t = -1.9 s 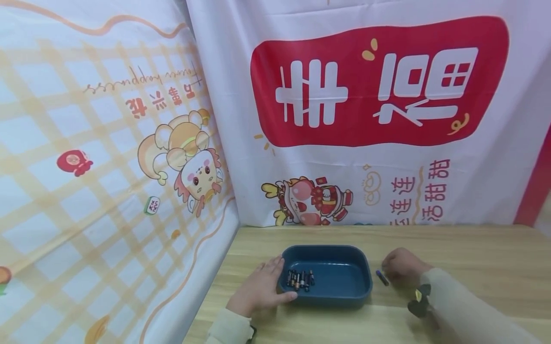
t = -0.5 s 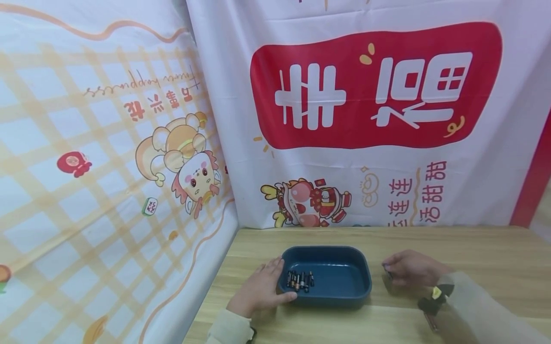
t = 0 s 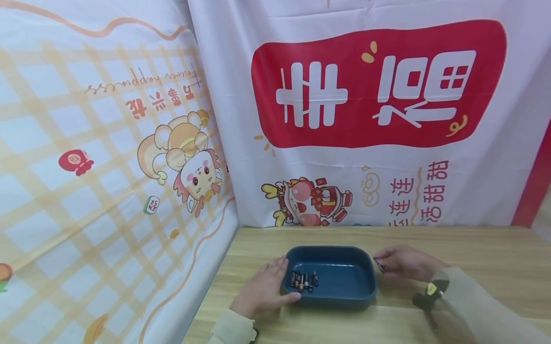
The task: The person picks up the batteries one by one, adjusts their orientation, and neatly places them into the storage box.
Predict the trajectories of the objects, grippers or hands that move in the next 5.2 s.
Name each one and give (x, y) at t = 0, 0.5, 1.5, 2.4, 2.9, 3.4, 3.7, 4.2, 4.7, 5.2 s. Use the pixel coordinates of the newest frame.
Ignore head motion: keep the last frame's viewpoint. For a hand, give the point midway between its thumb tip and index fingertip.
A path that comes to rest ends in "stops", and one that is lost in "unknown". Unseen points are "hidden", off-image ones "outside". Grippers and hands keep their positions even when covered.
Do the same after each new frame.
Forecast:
blue and black battery: (379, 266) (366, 261) (336, 268) (328, 280) (326, 283) stops
right hand: (371, 260) (359, 255) (329, 261) (323, 271) (321, 274) (318, 275) (318, 275) (319, 276) (327, 274) (338, 270)

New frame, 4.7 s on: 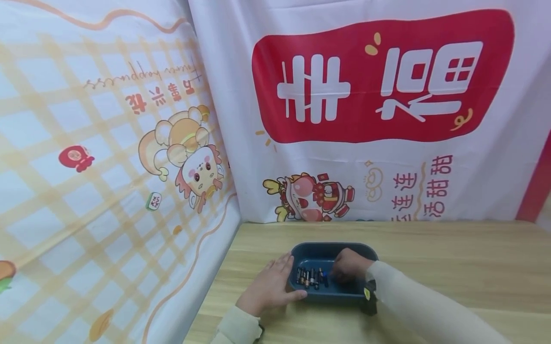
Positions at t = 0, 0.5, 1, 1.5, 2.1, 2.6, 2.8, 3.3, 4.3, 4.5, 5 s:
right hand: (329, 271) (340, 267) (356, 269) (379, 272) (406, 286) (420, 292) (428, 292) (430, 303) (422, 308) stops

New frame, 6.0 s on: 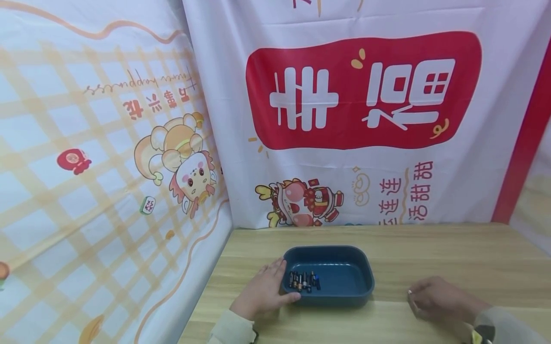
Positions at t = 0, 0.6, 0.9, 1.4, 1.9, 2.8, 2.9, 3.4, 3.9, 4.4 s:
copper and silver battery: (413, 300) (408, 287) (403, 278) (389, 269) (371, 263) (340, 259) (339, 259) (332, 265) (328, 272) (325, 279)
right hand: (405, 297) (400, 283) (396, 274) (380, 265) (363, 258) (333, 255) (331, 255) (325, 259) (322, 268) (319, 272)

